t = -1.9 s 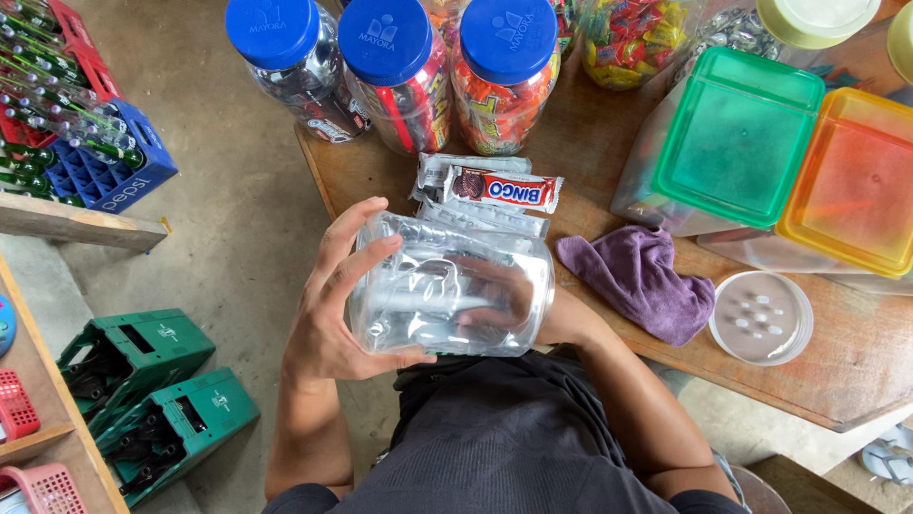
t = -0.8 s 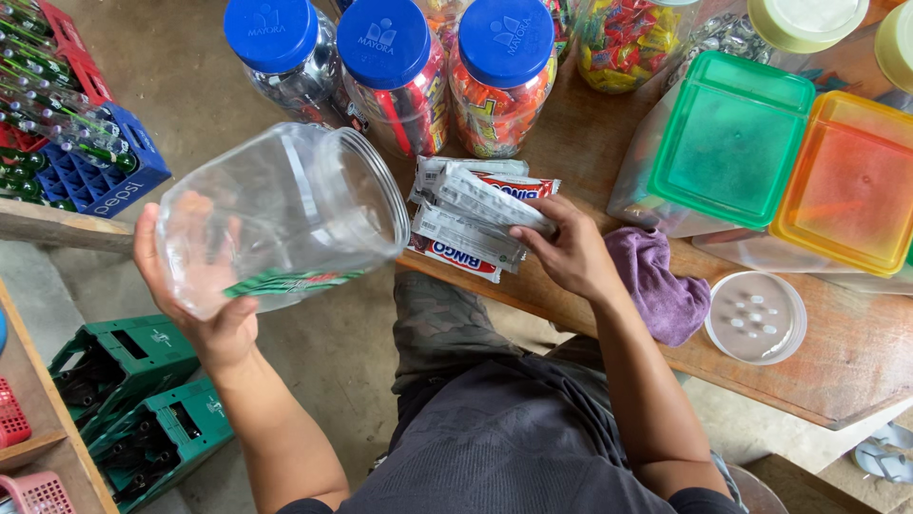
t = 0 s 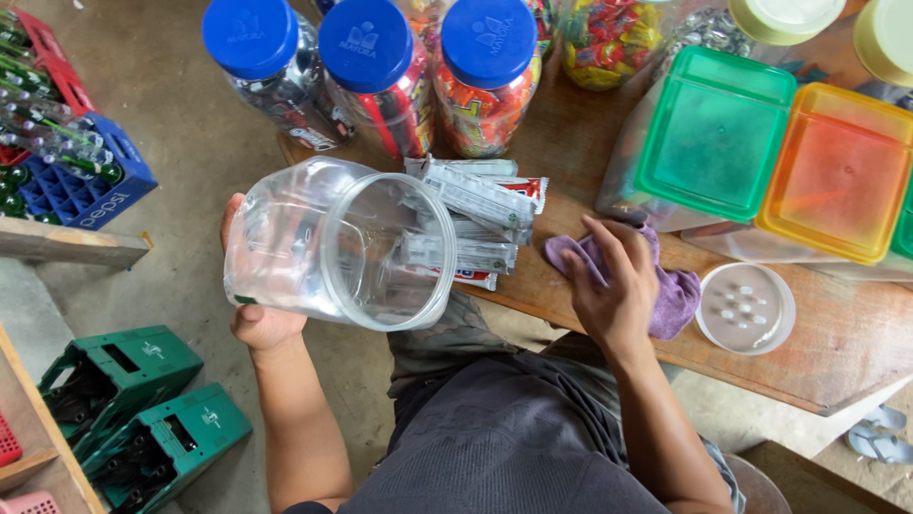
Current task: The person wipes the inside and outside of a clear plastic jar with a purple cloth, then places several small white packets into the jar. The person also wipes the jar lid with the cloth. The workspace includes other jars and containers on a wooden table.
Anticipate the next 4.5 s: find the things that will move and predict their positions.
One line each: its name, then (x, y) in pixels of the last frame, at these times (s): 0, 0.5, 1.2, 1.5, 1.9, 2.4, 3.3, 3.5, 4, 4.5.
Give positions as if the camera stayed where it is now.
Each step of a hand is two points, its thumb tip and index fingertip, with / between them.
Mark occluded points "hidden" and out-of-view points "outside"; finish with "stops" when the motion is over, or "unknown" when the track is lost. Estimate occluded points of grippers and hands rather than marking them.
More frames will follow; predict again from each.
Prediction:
clear plastic jar with green label: (340, 246) (501, 281) (616, 328) (642, 314) (668, 304) (720, 310) (716, 323) (703, 322) (752, 340) (665, 326)
purple cloth: (635, 278) (689, 305) (670, 413) (702, 410) (728, 386) (773, 373) (791, 389) (774, 376) (771, 363) (753, 379)
left hand: (255, 309)/(236, 193) (437, 328)/(423, 187) (580, 298)/(577, 206) (601, 268)/(593, 192) (638, 329)/(589, 198) (628, 391)/(622, 206) (636, 342)/(583, 205) (645, 371)/(597, 193) (627, 422)/(694, 330) (600, 337)/(577, 203)
right hand: (564, 251)/(588, 213) (700, 302)/(691, 286) (678, 475)/(647, 403) (682, 436)/(675, 396) (688, 398)/(686, 342) (858, 420)/(752, 328) (890, 452)/(760, 366) (849, 423)/(718, 357) (877, 366)/(771, 326) (813, 426)/(705, 364)

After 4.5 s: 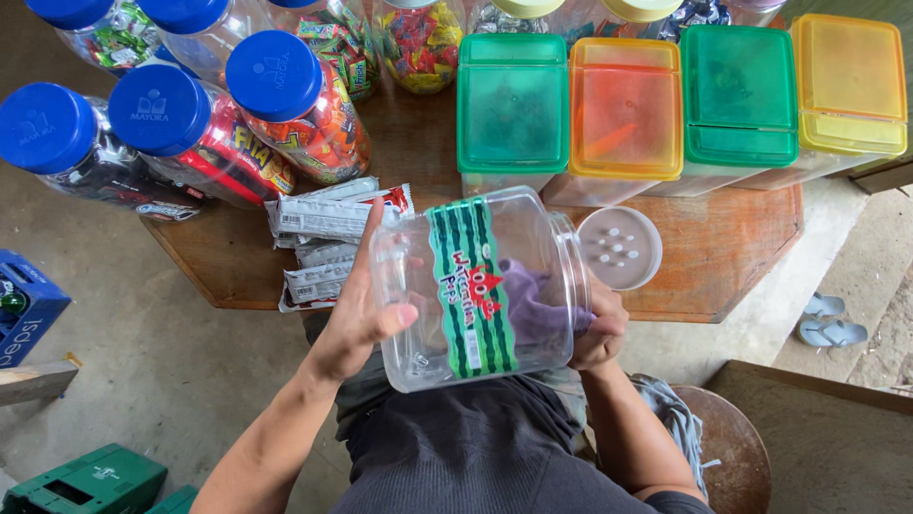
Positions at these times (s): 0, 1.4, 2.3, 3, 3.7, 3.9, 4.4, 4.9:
clear plastic jar with green label: (478, 286) (469, 282) (474, 277) (450, 277) (483, 310) (468, 306) (461, 314) (446, 285)
purple cloth: (536, 307) (519, 304) (533, 298) (527, 309) (551, 320) (543, 310) stops
left hand: (408, 315)/(377, 203) (406, 314)/(386, 223) (358, 272)/(410, 239) (363, 359)/(338, 222) (458, 372)/(449, 356) (456, 386)/(393, 295) (441, 392)/(409, 316) (413, 356)/(348, 224)
right hand: (618, 330)/(549, 306) (586, 339)/(545, 304) (610, 350)/(565, 298) (599, 310)/(549, 302) (610, 248)/(564, 266) (614, 260)/(559, 263) (602, 266)/(550, 270) (604, 257)/(543, 251)

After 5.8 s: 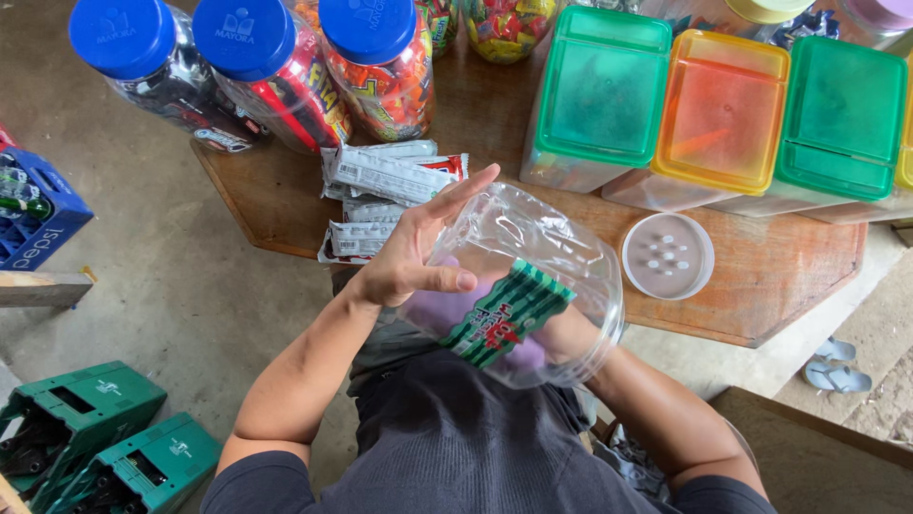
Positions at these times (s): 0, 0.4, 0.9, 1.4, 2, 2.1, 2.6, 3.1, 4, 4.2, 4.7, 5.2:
clear plastic jar with green label: (514, 286) (514, 269) (538, 302) (558, 294) (528, 301) (524, 300) (525, 301) (547, 287) (567, 310) (566, 317) (568, 305) (529, 295)
purple cloth: (468, 314) (448, 295) (512, 309) (522, 309) (474, 291) (478, 293) (490, 306) (515, 261) (501, 300) (502, 302) (498, 274) (473, 299)
left hand: (468, 288)/(492, 174) (454, 304)/(478, 183) (479, 362)/(528, 250) (485, 362)/(530, 231) (436, 253)/(468, 209) (436, 248)/(476, 213) (442, 256)/(479, 223) (469, 250)/(479, 213) (518, 337)/(514, 251) (516, 339)/(515, 252) (498, 302)/(480, 207) (449, 272)/(466, 198)
right hand: (503, 316)/(481, 295) (503, 334)/(483, 300) (532, 309)/(514, 277) (547, 309)/(527, 282) (510, 295)/(492, 272) (515, 293)/(495, 273) (519, 323)/(502, 298) (554, 257)/(519, 217) (513, 335)/(488, 314) (520, 344)/(491, 320) (504, 319)/(489, 291) (482, 324)/(468, 286)

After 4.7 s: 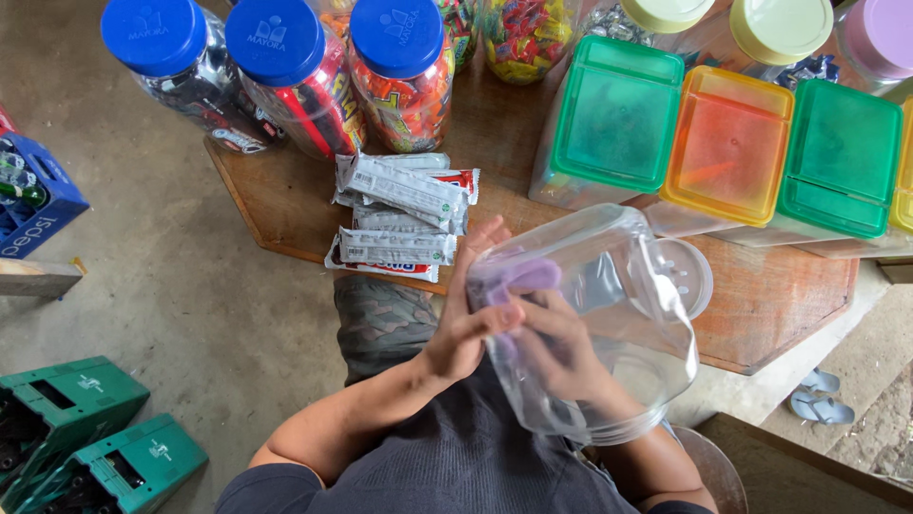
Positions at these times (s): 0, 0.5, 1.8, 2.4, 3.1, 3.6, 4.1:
clear plastic jar with green label: (582, 323) (545, 311) (556, 298) (569, 295) (565, 292) (550, 283) (519, 269)
purple cloth: (511, 288) (487, 312) (497, 249) (559, 257) (530, 267) (489, 234) (474, 287)
left hand: (514, 316)/(498, 221) (468, 284)/(486, 213) (477, 281)/(489, 222) (487, 289)/(493, 234) (489, 299)/(486, 238) (493, 290)/(478, 226) (453, 279)/(447, 212)
right hand: (515, 333)/(502, 305) (494, 336)/(482, 298) (491, 286)/(498, 255) (596, 243)/(589, 217) (533, 263)/(558, 229) (493, 281)/(488, 248) (483, 319)/(478, 291)

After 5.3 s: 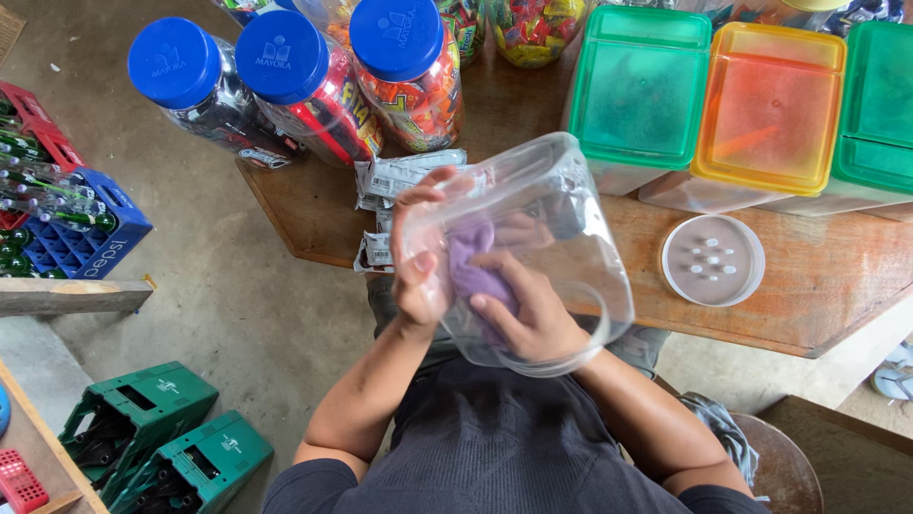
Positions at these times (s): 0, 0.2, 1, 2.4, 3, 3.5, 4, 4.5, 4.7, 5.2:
clear plastic jar with green label: (516, 254) (521, 269) (543, 285) (548, 276) (583, 269) (537, 276) (546, 285) (543, 271) stops
purple cloth: (479, 274) (492, 295) (501, 255) (494, 285) (535, 247) (499, 272) (519, 297) (513, 281) (522, 254) (521, 256)
left hand: (437, 260)/(449, 197) (432, 255)/(453, 193) (456, 244)/(479, 179) (448, 259)/(474, 206) (482, 269)/(467, 195) (512, 259)/(490, 221) (504, 256)/(492, 220) (492, 228)/(481, 194) (504, 240)/(492, 198) (497, 234)/(484, 206)
right hand: (475, 298)/(468, 266) (481, 306)/(475, 295) (511, 253)/(504, 239) (496, 265)/(474, 256) (564, 251)/(552, 244) (545, 237)/(509, 229) (545, 265)/(512, 255) (546, 276)/(521, 269) (560, 232)/(531, 231) (559, 220)/(520, 210)

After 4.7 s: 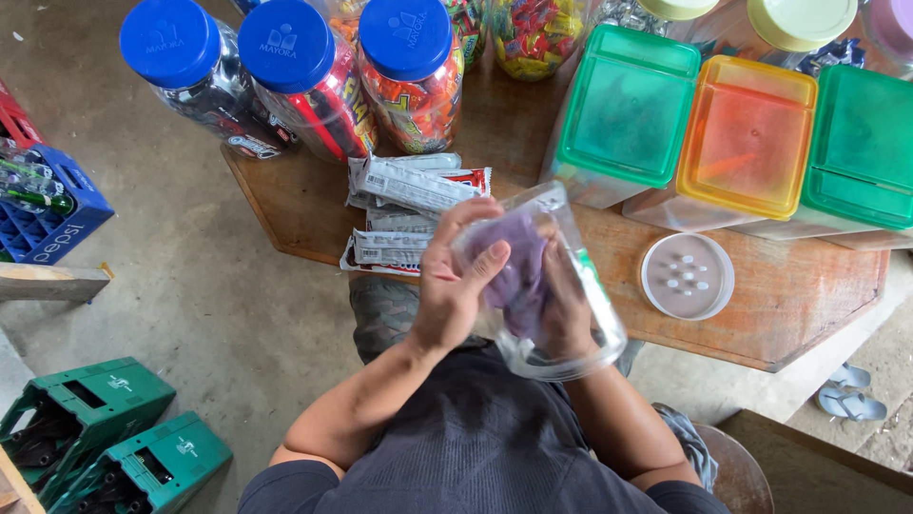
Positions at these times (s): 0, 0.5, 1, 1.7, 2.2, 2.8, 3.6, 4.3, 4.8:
clear plastic jar with green label: (539, 283) (533, 281) (534, 270) (526, 295) (516, 249) (526, 269) (512, 252) (512, 246) (532, 267)
purple cloth: (514, 268) (513, 269) (520, 317) (478, 309) (488, 250) (500, 276) (488, 299) (474, 299) (512, 254)
left hand: (502, 253)/(491, 212) (494, 247)/(482, 219) (474, 229)/(462, 207) (444, 264)/(461, 185) (429, 242)/(440, 182) (450, 266)/(449, 194) (418, 249)/(444, 198) (422, 233)/(430, 180) (436, 246)/(477, 208)
right hand: (551, 249)/(523, 247) (551, 238)/(515, 226) (532, 290)/(512, 256) (501, 314)/(483, 284) (558, 267)/(519, 253) (558, 266)/(512, 266) (522, 280)/(495, 277) (491, 299)/(494, 305) (516, 311)/(541, 235)

